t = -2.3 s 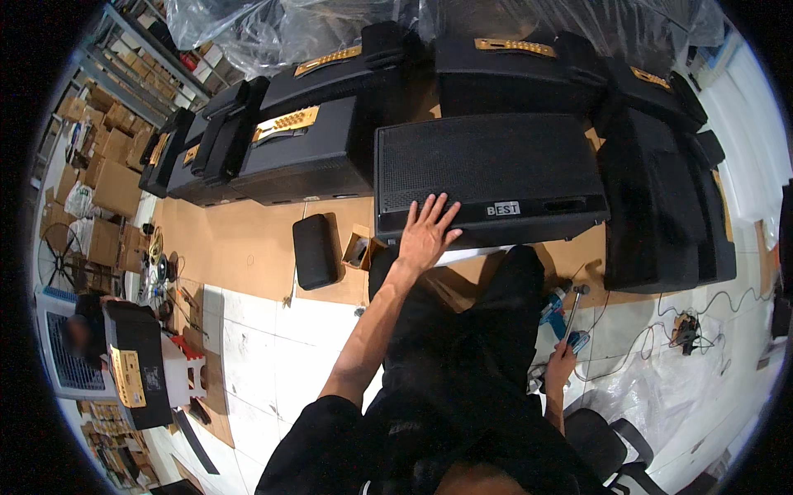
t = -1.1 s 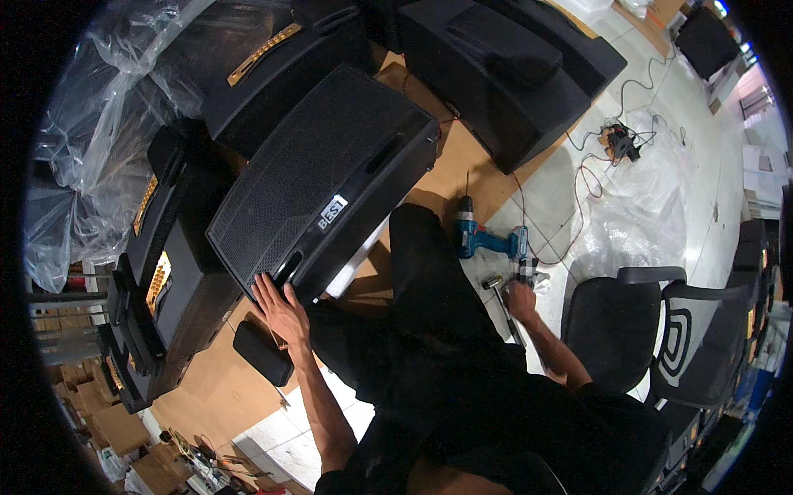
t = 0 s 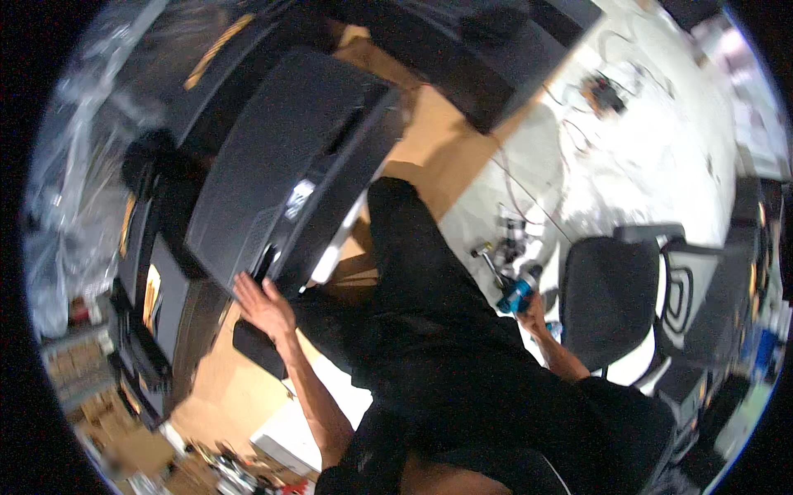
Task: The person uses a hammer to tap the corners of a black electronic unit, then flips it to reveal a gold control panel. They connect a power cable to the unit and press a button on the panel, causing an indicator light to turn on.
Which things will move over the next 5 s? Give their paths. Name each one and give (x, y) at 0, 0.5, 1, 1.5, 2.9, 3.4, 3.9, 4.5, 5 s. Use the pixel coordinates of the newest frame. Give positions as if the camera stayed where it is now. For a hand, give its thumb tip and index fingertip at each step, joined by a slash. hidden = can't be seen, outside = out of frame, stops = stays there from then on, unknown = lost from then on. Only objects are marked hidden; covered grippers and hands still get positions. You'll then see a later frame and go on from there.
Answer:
teal cordless drill: (520, 293) (498, 318) stops
black speaker with gold control panel: (295, 173) (295, 173) (293, 171) (318, 193) (318, 203) (334, 210) (358, 237) (327, 218) (403, 132)
white foam sheet: (335, 251) (335, 251) (335, 251) (335, 251) (335, 251) (335, 251) (335, 251) (335, 251) (328, 182)
left hand: (265, 280)/(242, 274) (268, 282)/(244, 279) (230, 271)/(244, 285) (239, 286)/(247, 307) (242, 289)/(258, 305) (320, 351)/(340, 320) (338, 368)/(348, 341) (315, 287)/(332, 296) (322, 245)/(312, 270)
right hand: (518, 298)/(520, 296) (500, 237)/(506, 227) (333, 83)/(349, 57) (357, 91)/(368, 65) (248, 160)/(263, 147) (264, 175)/(281, 141) (331, 208)/(357, 162) (371, 230)/(407, 210) (503, 153)/(523, 158)

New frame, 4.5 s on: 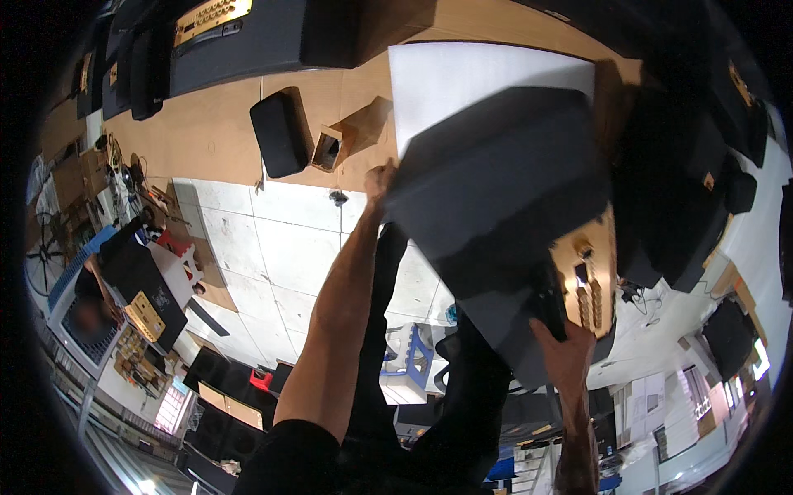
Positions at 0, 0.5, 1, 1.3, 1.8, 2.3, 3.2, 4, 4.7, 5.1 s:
black speaker with gold control panel: (511, 229) (586, 251) (572, 265) (574, 251) (600, 191) (603, 162) (584, 145) (582, 139) stops
white foam sheet: (483, 87) (493, 103) (474, 102) (311, 193) (239, 322) (237, 335) (233, 288) (164, 309) (208, 158) (208, 158)
left hand: (398, 163)/(394, 171) (432, 131)/(394, 123) (348, 177)/(338, 157) (219, 333)/(193, 293) (226, 400)/(188, 394) (225, 402)/(190, 396) (225, 409)/(190, 382) (190, 353)/(206, 343) (245, 265)/(248, 262) (257, 348)/(265, 350)
right hand: (536, 325)/(550, 333) (582, 351)/(581, 357) (564, 344)/(565, 355) (579, 305)/(583, 319) (607, 214)/(608, 230) (610, 178)/(614, 192) (582, 180)/(588, 185) (510, 312)/(517, 312) (283, 174)/(314, 136) (282, 155)/(314, 120)

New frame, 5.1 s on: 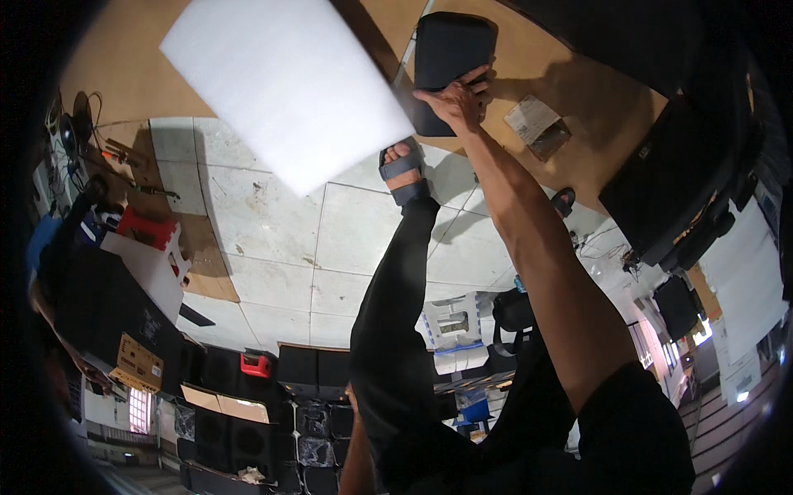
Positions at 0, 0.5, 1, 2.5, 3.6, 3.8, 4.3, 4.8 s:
black zippered case: (451, 72) (547, 216) (657, 256) (654, 250) stops
black power cable: hidden hidden hidden (649, 291) (641, 294) (642, 290) (638, 310) (661, 330)
left hand: (364, 368)/(366, 365) (382, 373)/(383, 369) (423, 381)/(414, 377) (677, 300)/(670, 295) (641, 297)/(637, 287) (635, 279)/(636, 272) (628, 307)/(627, 303) (657, 309)/(647, 314)
right hand: (419, 97)/(489, 72) (505, 249)/(566, 204) (657, 239)/(635, 271) (588, 323)/(584, 325) (632, 284)/(631, 281) (632, 283)/(633, 281) (636, 308)/(637, 296) (644, 331)/(641, 333)

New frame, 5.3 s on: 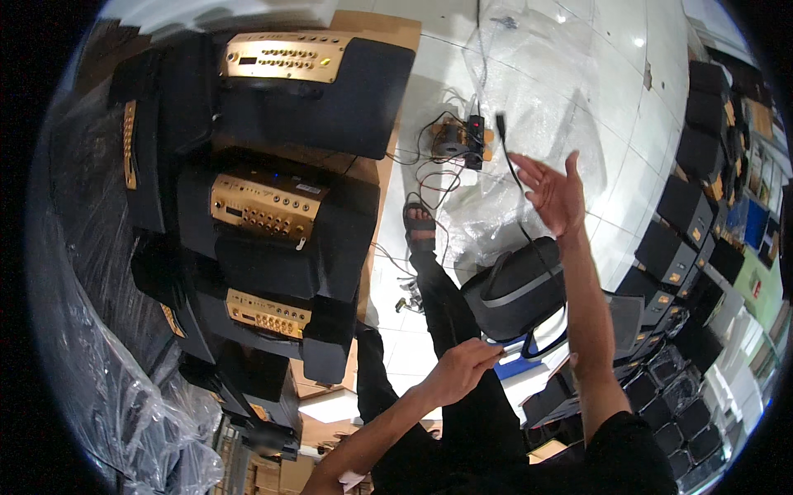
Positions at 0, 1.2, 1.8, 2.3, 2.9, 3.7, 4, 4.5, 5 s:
black power cable: (527, 235) (525, 326) (346, 352) (334, 341) (353, 282) (368, 258) (353, 266) (355, 257) (347, 267)
left hand: (497, 360)/(502, 351) (483, 417)/(489, 404) (338, 364)/(349, 347) (351, 358)/(354, 346) (245, 329)/(237, 331) stops
right hand: (575, 152)/(519, 155) (481, 270)/(481, 259) (360, 359)/(359, 351) (334, 342)/(335, 341) (313, 282)/(314, 275) (335, 251)/(337, 246) (307, 264)/(310, 260) (318, 258)/(314, 252) (305, 271)/(298, 263)

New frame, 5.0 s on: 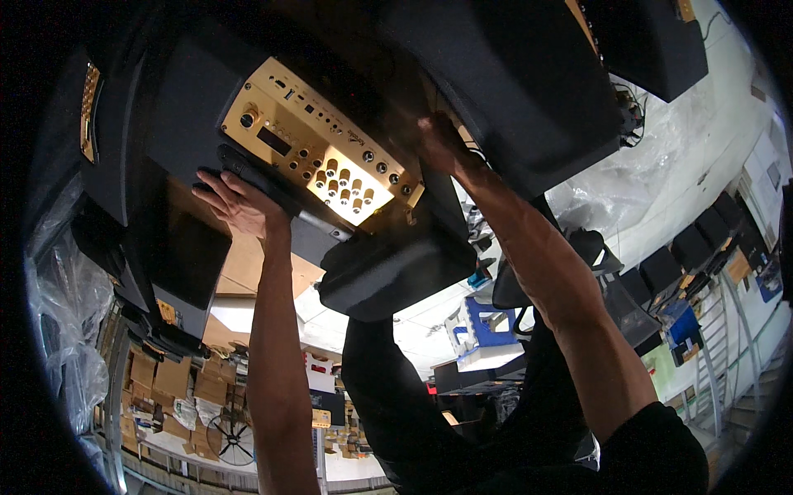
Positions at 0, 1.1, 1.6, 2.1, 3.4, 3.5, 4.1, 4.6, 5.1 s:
left hand: (228, 177)/(201, 175) (234, 174)/(205, 171) (222, 175)/(197, 173) (244, 171)/(202, 175) (247, 172)/(203, 174) (248, 170)/(204, 171) (242, 170)/(207, 168) (258, 170)/(209, 171) (247, 171)/(208, 169)
right hand: (407, 117)/(394, 100) (428, 165)/(428, 139) (516, 268)/(519, 255) (502, 269)/(505, 263) (504, 268)/(504, 257) (498, 262)/(497, 250) (381, 108)/(379, 101) (381, 105)/(377, 97) (468, 231)/(462, 197)

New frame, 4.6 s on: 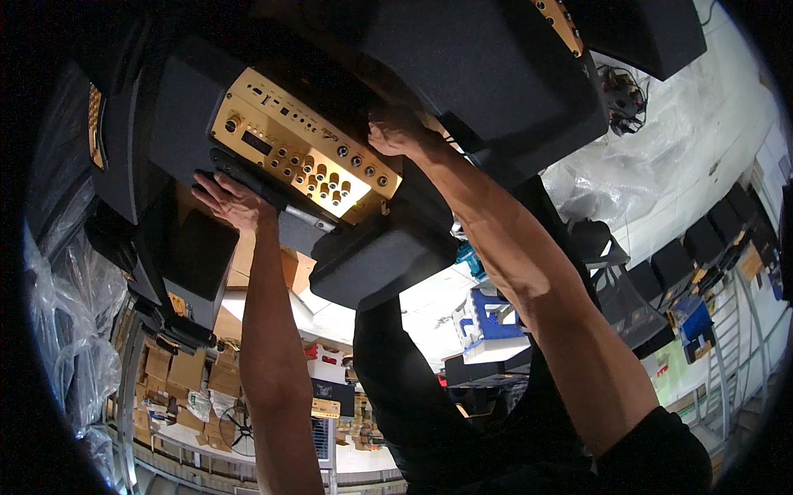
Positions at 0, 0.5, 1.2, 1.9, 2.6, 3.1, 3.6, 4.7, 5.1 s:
left hand: (255, 167)/(209, 170) (245, 168)/(207, 168) (244, 166)/(204, 170) (230, 173)/(209, 168) (227, 176)/(202, 177) (236, 172)/(205, 168) (239, 169)/(202, 174) (205, 209)/(189, 200) (189, 168)/(186, 171)
right hand: (368, 100)/(364, 92) (450, 222)/(442, 187) (515, 264)/(515, 250) (511, 258)/(511, 249) (505, 257)/(511, 251) (510, 259)/(510, 247) (508, 256)/(511, 248) (514, 254)/(516, 243) (528, 245)/(527, 231)

